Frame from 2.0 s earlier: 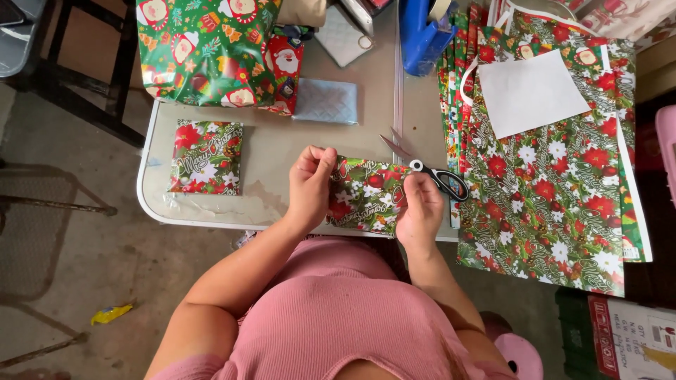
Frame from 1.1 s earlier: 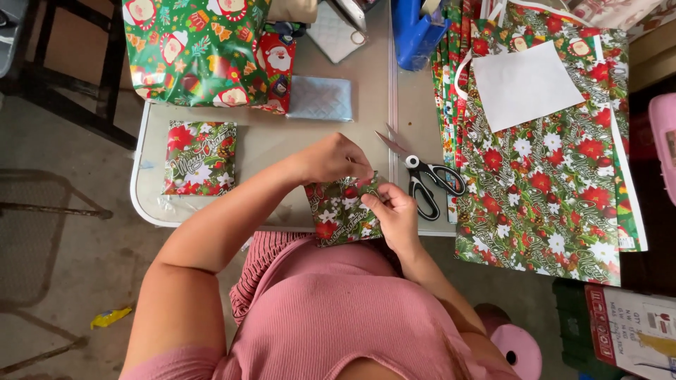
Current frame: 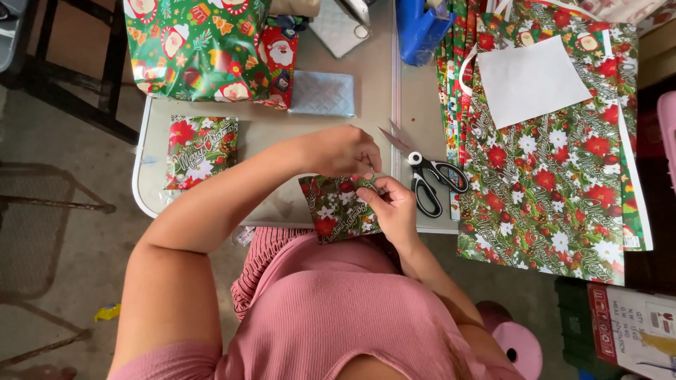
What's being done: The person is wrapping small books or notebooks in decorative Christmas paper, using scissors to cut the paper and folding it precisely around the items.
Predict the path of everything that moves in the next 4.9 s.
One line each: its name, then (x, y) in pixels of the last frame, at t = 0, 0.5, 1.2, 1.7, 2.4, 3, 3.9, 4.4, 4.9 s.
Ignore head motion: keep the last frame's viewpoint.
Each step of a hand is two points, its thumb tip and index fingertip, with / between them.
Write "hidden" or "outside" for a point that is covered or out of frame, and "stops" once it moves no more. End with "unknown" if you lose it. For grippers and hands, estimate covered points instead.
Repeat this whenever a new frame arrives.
small gift wrapped in poinsettia paper: (342, 207) (340, 201) (339, 186) (362, 172) (357, 182) (360, 171) (202, 151) (195, 146) (195, 146)
left hand: (369, 174)/(377, 172) (382, 161)/(366, 155) (316, 137)/(318, 136) (352, 169)/(346, 158) (352, 185)/(357, 185) (315, 151)/(312, 131) (212, 177)/(154, 153) (278, 134)/(260, 101) (327, 133)/(327, 81)
right hand: (355, 190)/(366, 195) (360, 185)/(367, 185) (360, 180)/(364, 187) (381, 174)/(385, 185) (395, 171)/(386, 168) (372, 179)/(390, 162) (364, 186)/(363, 175) (361, 190)/(359, 182) (366, 189)/(363, 182)

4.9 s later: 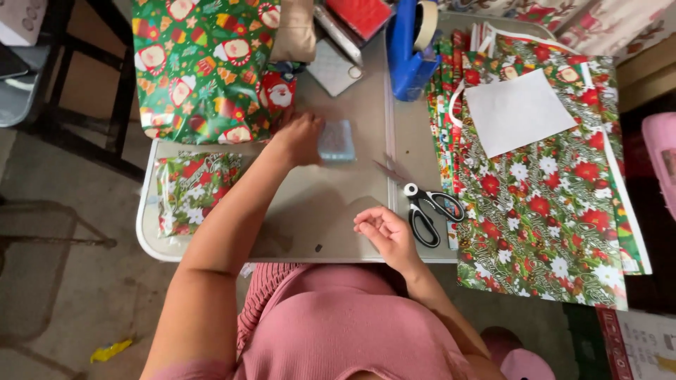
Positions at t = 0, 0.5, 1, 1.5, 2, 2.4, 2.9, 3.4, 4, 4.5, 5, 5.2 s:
cut piece of poinsettia wrapping paper with white back: (518, 112) (518, 112) (521, 106) (426, 124) (327, 177) (325, 184) stops
light blue notebook in plastic sleeve: (325, 140) (339, 121) (333, 110) stops
left hand: (322, 169)/(321, 121) (330, 155)/(339, 104) (336, 150)/(339, 123) (376, 186)/(392, 146) (304, 224)/(300, 223) (294, 210)/(290, 192) (293, 208)/(288, 189) (335, 246)/(336, 215) stops
right hand: (360, 225)/(356, 217) (412, 199)/(411, 192) (464, 113)/(489, 110) (420, 173)/(421, 178) (373, 222)/(371, 221) (368, 208)/(370, 204) (364, 212)/(369, 196) (364, 207)/(370, 195) (367, 209)/(370, 200) (365, 210)/(363, 199) (353, 223)/(352, 214) (354, 222)/(353, 214)

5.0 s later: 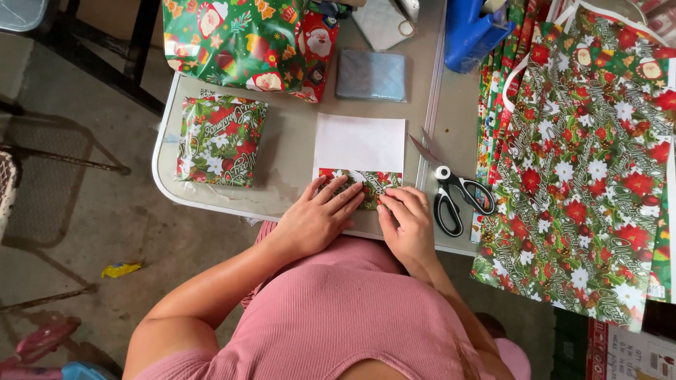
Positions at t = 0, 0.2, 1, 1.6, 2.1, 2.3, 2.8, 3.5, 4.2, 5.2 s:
cut piece of poinsettia wrapping paper with white back: (359, 163) (359, 162) (360, 163) (359, 159) (360, 164) (361, 165) (356, 176) (361, 185) (368, 173) (368, 174)
left hand: (355, 223)/(366, 194) (356, 224)/(365, 194) (355, 223)/(365, 196) (358, 205)/(357, 187) (312, 210)/(317, 175) (335, 182)/(336, 137) (351, 155)/(342, 132) (328, 229)/(340, 192) (339, 186)/(342, 167) (346, 190)/(346, 181)
right hand: (379, 205)/(380, 195) (381, 204)/(381, 196) (381, 203)/(381, 201) (360, 206)/(370, 188) (401, 214)/(411, 199) (398, 212)/(395, 200) (401, 197)/(392, 197) (379, 214)/(366, 215) (406, 198)/(416, 190) (384, 212)/(382, 202)

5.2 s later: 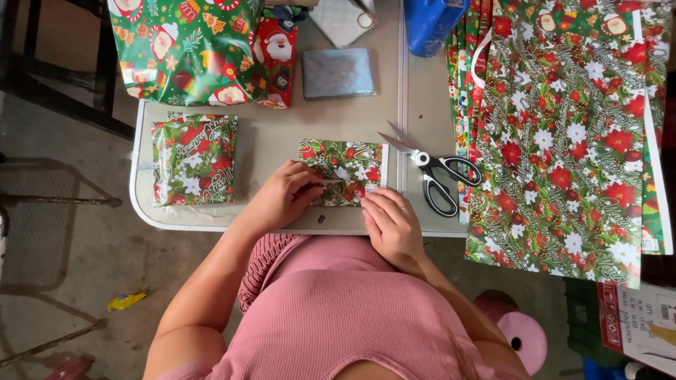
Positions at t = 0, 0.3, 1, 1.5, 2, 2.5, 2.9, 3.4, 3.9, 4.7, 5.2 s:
strip of clear tape: hidden hidden hidden hidden hidden hidden hidden hidden hidden outside (448, 50)
left hand: (323, 192)/(322, 183) (323, 192)/(318, 185) (323, 191)/(319, 183) (323, 192)/(318, 184) (324, 191)/(326, 176) (351, 225)/(348, 188) (332, 232)/(333, 193) (309, 237)/(299, 194) (332, 187)/(319, 172) (467, 13)/outside (468, 23)/(464, 18)
right hand: (364, 209)/(361, 199) (365, 208)/(360, 200) (365, 207)/(361, 200) (365, 207)/(362, 199) (355, 209)/(357, 196) (348, 209)/(352, 188) (341, 221)/(339, 196) (381, 219)/(386, 204) outside (442, 80)/(434, 85) (438, 81)/(435, 95)

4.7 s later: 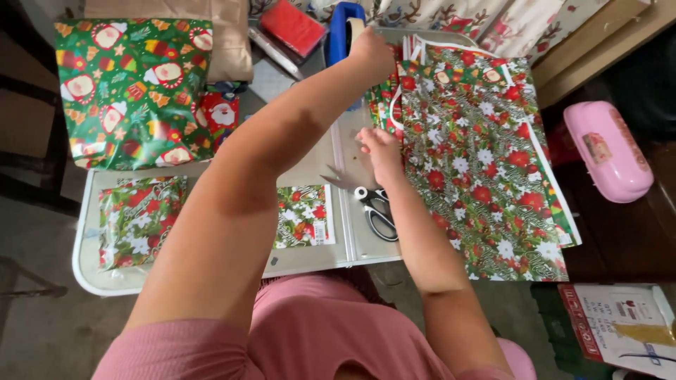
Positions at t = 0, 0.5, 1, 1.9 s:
strip of clear tape: (358, 28) (365, 108) (294, 190) (290, 215)
left hand: (374, 80)/(379, 68) (377, 87)/(374, 84) (269, 200)/(257, 190) (263, 222)/(259, 204)
right hand: (363, 130)/(359, 135) (362, 132)/(361, 143) (322, 197)/(321, 194) (312, 219)/(314, 205)

